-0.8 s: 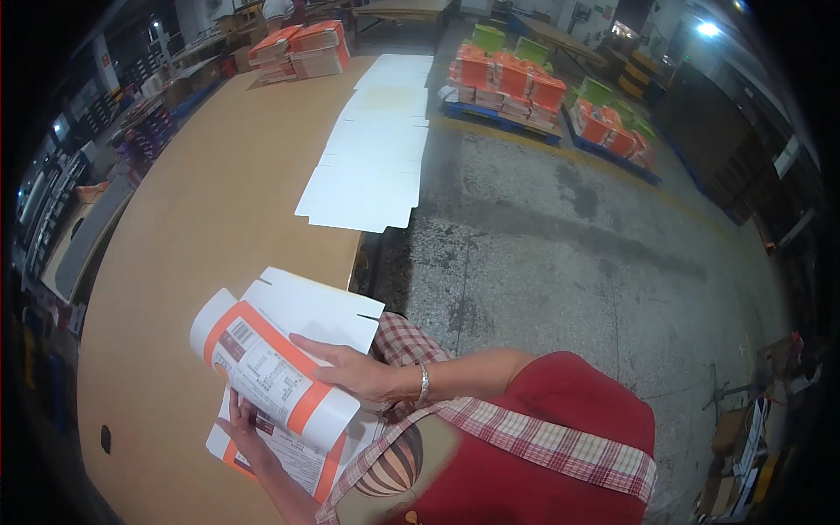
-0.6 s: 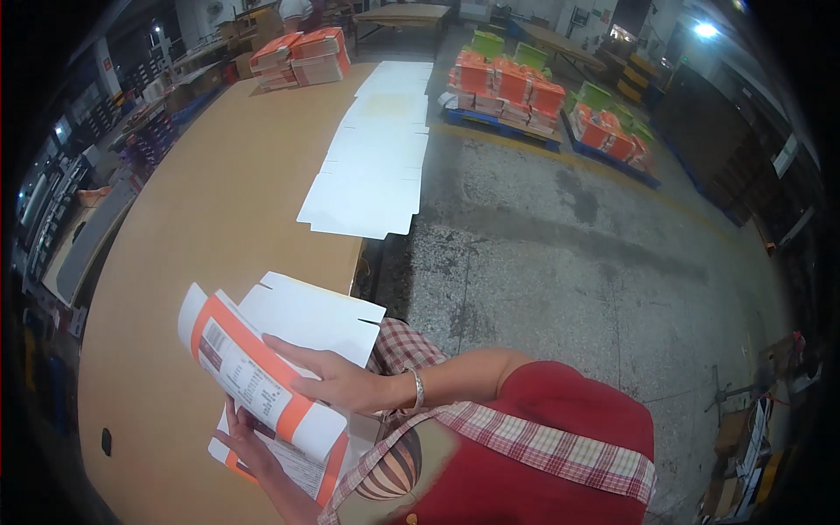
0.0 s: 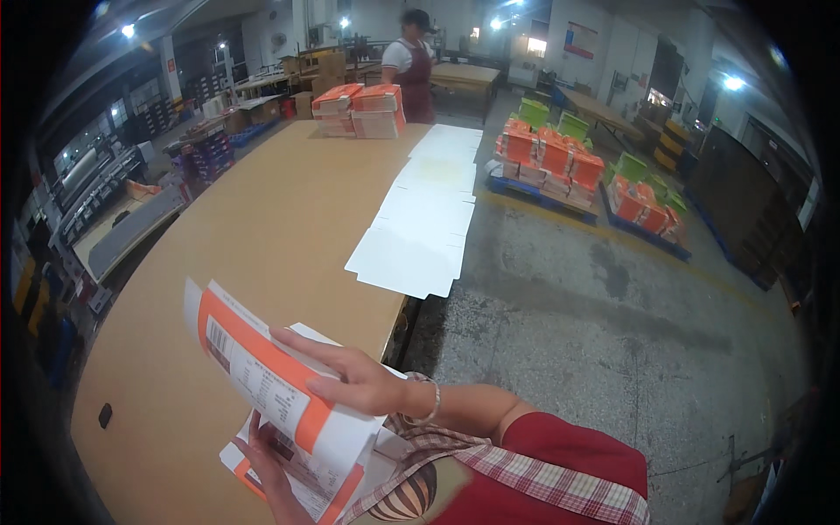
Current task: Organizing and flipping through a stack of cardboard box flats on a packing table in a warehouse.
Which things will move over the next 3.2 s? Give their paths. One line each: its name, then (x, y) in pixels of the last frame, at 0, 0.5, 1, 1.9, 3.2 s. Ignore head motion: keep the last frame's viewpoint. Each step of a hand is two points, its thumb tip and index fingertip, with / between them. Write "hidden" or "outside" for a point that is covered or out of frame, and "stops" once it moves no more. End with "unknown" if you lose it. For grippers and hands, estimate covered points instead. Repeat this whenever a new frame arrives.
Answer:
bunch of orange and white box flats: (278, 378) (264, 376) (275, 403) (305, 408) (309, 309)
left hand: (230, 433)/(261, 412) (230, 436)/(261, 414) (225, 437)/(255, 412) (280, 417)/(290, 407) (265, 415)/(289, 405)
right hand: (314, 390)/(282, 340) (291, 381)/(259, 329) (312, 427)/(283, 375) (349, 425)/(318, 385) (336, 244)/(316, 226)

